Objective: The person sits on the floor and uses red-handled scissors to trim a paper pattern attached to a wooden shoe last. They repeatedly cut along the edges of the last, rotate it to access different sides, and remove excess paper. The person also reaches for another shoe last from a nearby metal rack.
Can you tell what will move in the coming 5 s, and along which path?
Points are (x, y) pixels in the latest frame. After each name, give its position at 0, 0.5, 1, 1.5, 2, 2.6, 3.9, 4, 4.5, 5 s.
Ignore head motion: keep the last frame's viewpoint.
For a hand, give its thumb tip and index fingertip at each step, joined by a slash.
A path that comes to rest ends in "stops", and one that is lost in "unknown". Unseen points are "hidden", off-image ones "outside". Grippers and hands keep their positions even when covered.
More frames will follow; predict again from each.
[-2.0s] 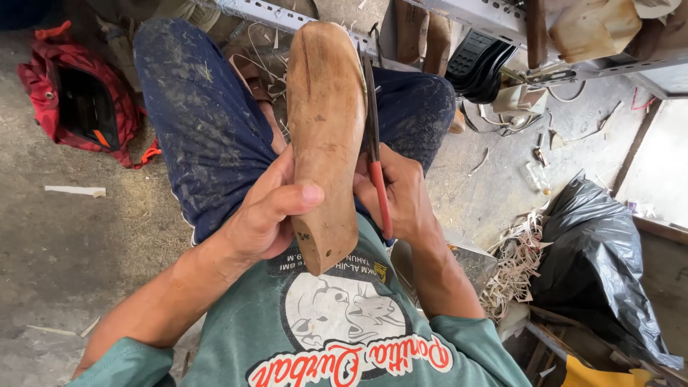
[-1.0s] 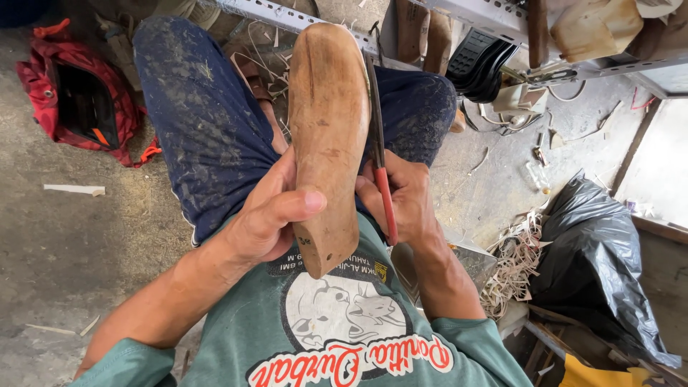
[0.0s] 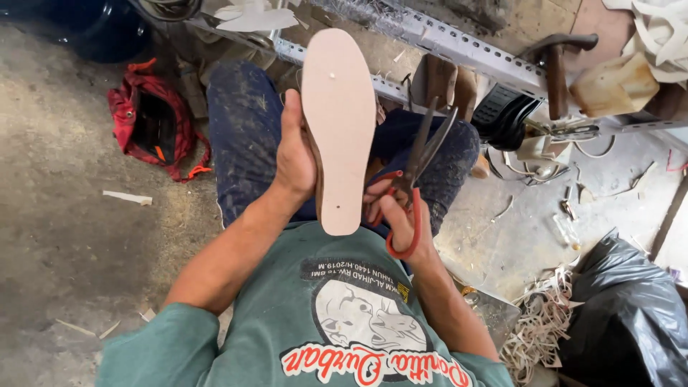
red-handled scissors: (409, 181) (406, 185) (403, 185) (406, 184) (419, 167) (393, 180) (389, 186) (390, 187) (417, 171) (446, 171)
light wooden shoe last with paper insole: (339, 131) (323, 111) (326, 111) (340, 115) (352, 122) (313, 107) (319, 114) (319, 111) (286, 100) (317, 115)
left hand: (297, 102)/(338, 85) (269, 72)/(294, 47) (273, 73)/(333, 63) (299, 79)/(338, 64) (331, 95)/(343, 82) (268, 110)/(305, 88) (282, 132)/(329, 94) (287, 134)/(328, 94) (252, 133)/(310, 84) (274, 128)/(340, 107)
right hand: (383, 198)/(370, 188) (382, 198)/(381, 205) (377, 202)/(377, 206) (375, 200)/(380, 189) (363, 196)/(388, 146) (370, 215)/(393, 187) (366, 215)/(404, 201) (367, 217)/(400, 186) (397, 194)/(411, 190) (429, 184)/(428, 197)

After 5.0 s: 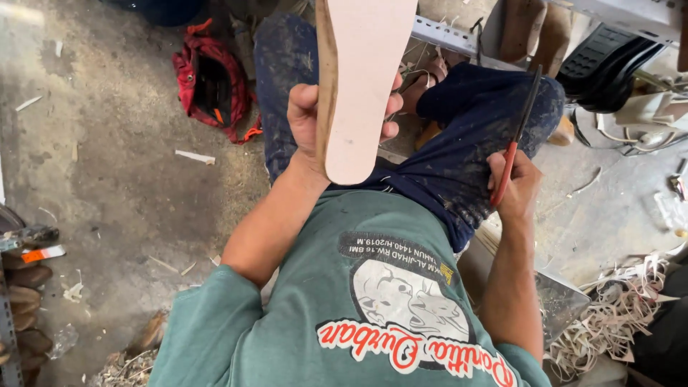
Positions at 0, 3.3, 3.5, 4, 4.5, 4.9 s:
red-handled scissors: (516, 140) hidden (472, 165) (430, 173) (408, 192) (416, 187)
brown wooden shoe last with green-printed paper: hidden hidden (415, 162) (362, 180) stops
left hand: (313, 92)/(388, 65) (395, 55)/(406, 24) (430, 101)/(429, 43) (374, 106)/(376, 91) (374, 117)/(374, 99) (380, 123)/(381, 106)

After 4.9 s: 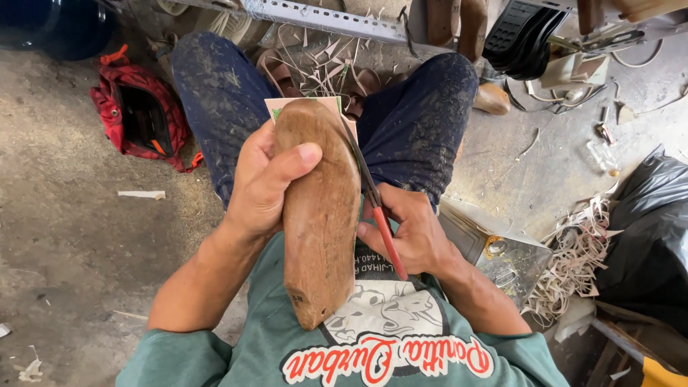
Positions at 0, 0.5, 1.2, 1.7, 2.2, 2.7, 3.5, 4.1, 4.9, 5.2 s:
red-handled scissors: (373, 197) (381, 192) (376, 189) (392, 202) (416, 214) (432, 227) (449, 160) (418, 125) (376, 177) (381, 182)
brown wooden shoe last with green-printed paper: (319, 211) (327, 218) (326, 222) (334, 239) (343, 249) (347, 261) (376, 242) (251, 84) (186, 108) (186, 102)
left hand: (320, 148)/(319, 130) (335, 157)/(332, 132) (347, 194)/(346, 149) (353, 227)/(365, 170) (372, 251)/(382, 201) (383, 272)/(389, 220) (394, 220)/(387, 144) (336, 141)/(324, 100) (312, 150)/(290, 104) (306, 153)/(283, 102)
right hand: (361, 223)/(368, 218) (367, 216)/(376, 211) (365, 209)/(385, 199) (378, 222)/(407, 220) (404, 235)/(444, 226) (423, 254)/(451, 231) (434, 228)/(412, 176) (382, 162)/(380, 169) (354, 211)/(354, 194) (360, 219)/(363, 211)

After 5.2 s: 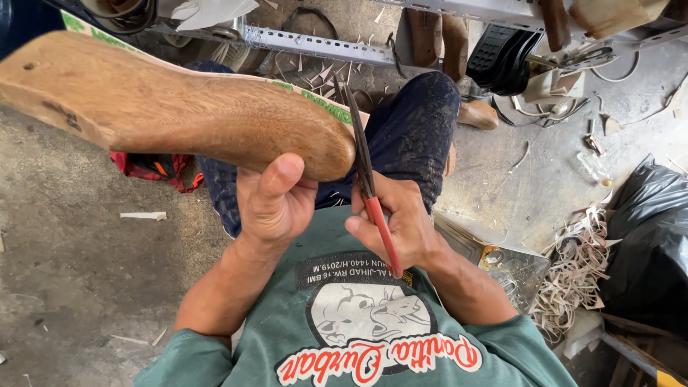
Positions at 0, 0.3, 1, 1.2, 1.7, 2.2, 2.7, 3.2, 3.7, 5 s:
red-handled scissors: (367, 183) (367, 186) (366, 195) (368, 199) (365, 205) (366, 206) (366, 214) stops
brown wooden shoe last with green-printed paper: (183, 111) (177, 94) (189, 91) (197, 92) (212, 101) (227, 110) (238, 119) (252, 127) (256, 131) (281, 137)
left hand: (294, 157)/(271, 110) (293, 164)/(272, 110) (301, 172)/(287, 122) (303, 180)/(291, 127) (312, 203)/(311, 157) (310, 216)/(316, 182) (314, 221)/(316, 203) (315, 234)/(323, 203) (311, 241)/(318, 213) (242, 130)/(281, 98)
right hand: (347, 218)/(351, 211) (348, 221)/(357, 223) (351, 229)/(368, 234) (355, 233)/(369, 237) (351, 235)/(363, 241) (354, 236)/(366, 240) (360, 249)/(368, 249) (352, 243)/(364, 243) (356, 248)/(367, 249) (362, 242)/(381, 250)

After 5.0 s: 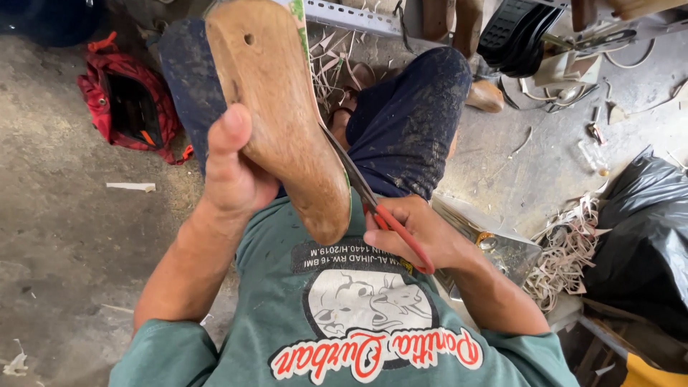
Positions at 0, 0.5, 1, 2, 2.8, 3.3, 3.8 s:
red-handled scissors: (371, 203) (375, 206) (373, 203) (375, 207) (371, 184) (369, 167) (375, 167)
brown wooden shoe last with green-printed paper: (282, 118) (288, 125) (292, 133) (307, 148) (316, 157) (328, 170) (334, 174)
left hand: (239, 109)/(283, 74) (251, 122)/(293, 86) (269, 131)/(306, 87) (275, 157)/(310, 111) (287, 167)/(321, 119) (300, 175)/(335, 127) (311, 181)/(343, 131)
right hand: (364, 233)/(383, 243) (368, 233)/(385, 244) (368, 229)/(382, 241) (353, 224)/(362, 227) (356, 222)/(367, 222) (355, 211)/(375, 211) (365, 185)/(378, 208)

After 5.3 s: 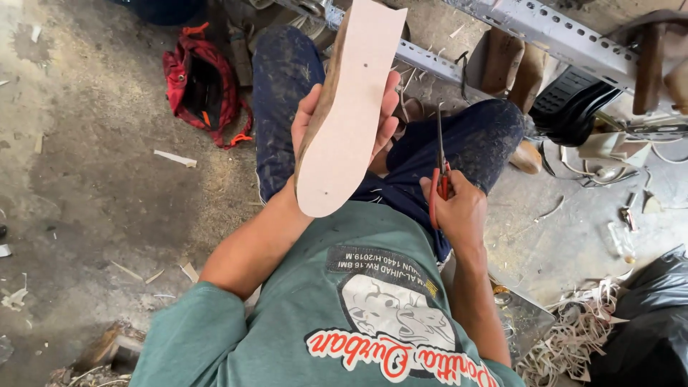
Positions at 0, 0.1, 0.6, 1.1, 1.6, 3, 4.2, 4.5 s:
red-handled scissors: (441, 168) (442, 169) (431, 189) (431, 196) (421, 180) (422, 194) (449, 233) (448, 187)
brown wooden shoe last with green-printed paper: (346, 113) (349, 113) (363, 110) (378, 170) (390, 176) (383, 191) (373, 227) (385, 159)
left hand: (320, 87)/(383, 70) (320, 89)/(387, 74) (364, 141)/(355, 82) (361, 157)/(395, 94) (377, 181)/(410, 104) (360, 240)/(400, 149) (359, 287)/(402, 195) (387, 232)/(390, 118)
right hand: (424, 180)/(448, 200) (423, 182)/(446, 200) (403, 219)/(401, 193) (415, 222)/(393, 213) (409, 199)/(401, 197) (399, 229)/(438, 218) (434, 272)/(457, 235) (448, 231)/(421, 185)

